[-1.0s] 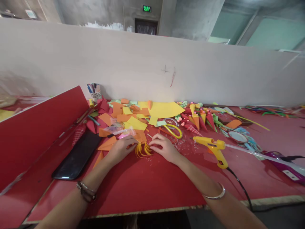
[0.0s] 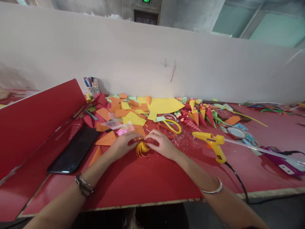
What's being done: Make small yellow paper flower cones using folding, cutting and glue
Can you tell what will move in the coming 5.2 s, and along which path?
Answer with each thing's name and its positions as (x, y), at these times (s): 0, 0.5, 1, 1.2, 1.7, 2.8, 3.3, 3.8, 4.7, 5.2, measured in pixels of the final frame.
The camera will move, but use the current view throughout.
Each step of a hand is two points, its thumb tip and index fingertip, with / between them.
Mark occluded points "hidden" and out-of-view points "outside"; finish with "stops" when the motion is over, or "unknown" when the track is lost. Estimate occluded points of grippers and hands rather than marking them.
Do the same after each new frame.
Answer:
yellow curled paper flower: (142, 148) (143, 149) (143, 149) (143, 150) (144, 150) (143, 142) (144, 141) (144, 142) (145, 145) (145, 149)
left hand: (138, 141)/(142, 138) (138, 146)/(138, 147) (138, 146)/(138, 148) (137, 147)/(137, 150) (138, 147)/(138, 150) (140, 144)/(139, 147) (140, 145)/(140, 148) (141, 144)/(141, 144) (141, 145)/(141, 147) (140, 146)/(139, 148)
right hand: (149, 143)/(146, 141) (149, 147)/(147, 147) (147, 149)/(146, 150) (147, 148)/(146, 150) (147, 148)/(148, 151) (147, 146)/(148, 147) (148, 144)/(150, 148) (148, 145)/(147, 146) (147, 146)/(148, 147) (147, 146)/(148, 149)

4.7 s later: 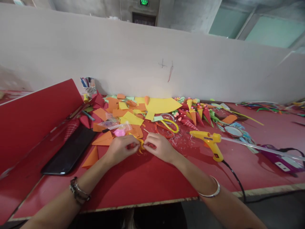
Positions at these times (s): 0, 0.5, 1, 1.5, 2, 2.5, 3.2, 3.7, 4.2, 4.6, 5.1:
left hand: (138, 145)/(138, 146) (137, 145)/(136, 148) (138, 146)/(136, 149) (137, 146)/(136, 149) (138, 146)/(137, 146) (136, 146)/(134, 151) (137, 147)/(135, 151) (121, 129)/(122, 122) (112, 123)/(114, 119) (88, 115)/(91, 113) (93, 125)/(93, 124)
right hand: (144, 145)/(145, 147) (144, 145)/(145, 148) (144, 145)/(146, 149) (144, 145)/(146, 149) (144, 146)/(145, 147) (144, 147)/(146, 152) (144, 147)/(147, 151) (147, 145)/(146, 148) (155, 140)/(148, 141) (158, 137)/(155, 143) (158, 137)/(154, 142)

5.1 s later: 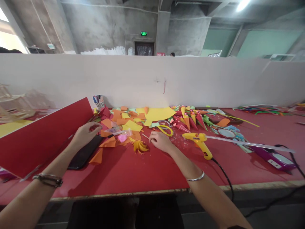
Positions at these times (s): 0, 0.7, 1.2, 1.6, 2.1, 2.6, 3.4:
orange paper cone: (97, 157) (107, 157) (113, 155) (113, 155) (118, 151) (123, 144) (144, 136)
left hand: (101, 130)/(102, 129) (108, 154)/(108, 147) (101, 142)/(91, 136) (101, 143)/(91, 139) (120, 154)/(119, 144) (127, 144)/(129, 141) unknown
right hand: (154, 139)/(150, 144) (152, 140)/(149, 144) (152, 140)/(149, 144) (152, 140)/(148, 144) (152, 140)/(148, 144) (147, 140)/(142, 133) (144, 144)/(145, 142)

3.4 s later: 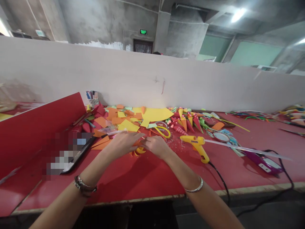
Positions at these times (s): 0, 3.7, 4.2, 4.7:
orange paper cone: (141, 137) (135, 139) stops

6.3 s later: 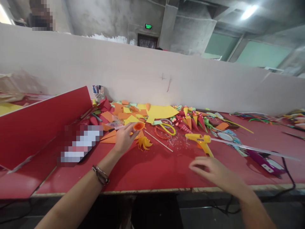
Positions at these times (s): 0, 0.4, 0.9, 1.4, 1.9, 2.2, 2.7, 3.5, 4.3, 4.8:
orange paper cone: (138, 128) (137, 126) (136, 125) (134, 123) (138, 124) (140, 124) stops
yellow hot glue gun: (201, 141) (201, 141) (201, 133) (186, 108) (167, 118) (163, 123) (163, 123) (162, 123) (164, 123) (166, 121)
left hand: (140, 130)/(140, 125) (139, 129)/(139, 124) (137, 128)/(137, 123) (137, 123)/(137, 118) (135, 124)/(138, 117) (137, 125)/(139, 119) (138, 126)/(139, 119) (138, 126)/(140, 121) (137, 126)/(139, 120) (139, 127)/(139, 122)
right hand: (193, 167)/(191, 170) (207, 157)/(216, 150) (205, 141)/(204, 137) (177, 118)/(183, 114) (162, 129)/(168, 122) (159, 131)/(164, 125) (162, 130)/(163, 126) (163, 131)/(164, 129) (168, 130)/(167, 125) (166, 128)/(168, 122)

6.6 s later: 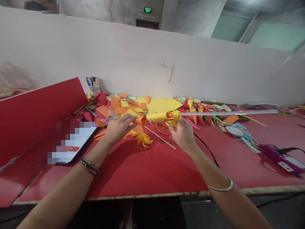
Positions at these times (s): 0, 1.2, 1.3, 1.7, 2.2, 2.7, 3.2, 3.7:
left hand: (137, 124)/(136, 119) (136, 126)/(135, 125) (135, 126)/(135, 125) (135, 126)/(140, 122) (134, 125)/(134, 124) stops
right hand: (172, 124)/(170, 118) (164, 126)/(168, 119) (164, 126)/(168, 119) (167, 126)/(168, 118) (166, 126)/(169, 118) (162, 127)/(167, 119) (162, 128)/(167, 123) (165, 128)/(167, 123)

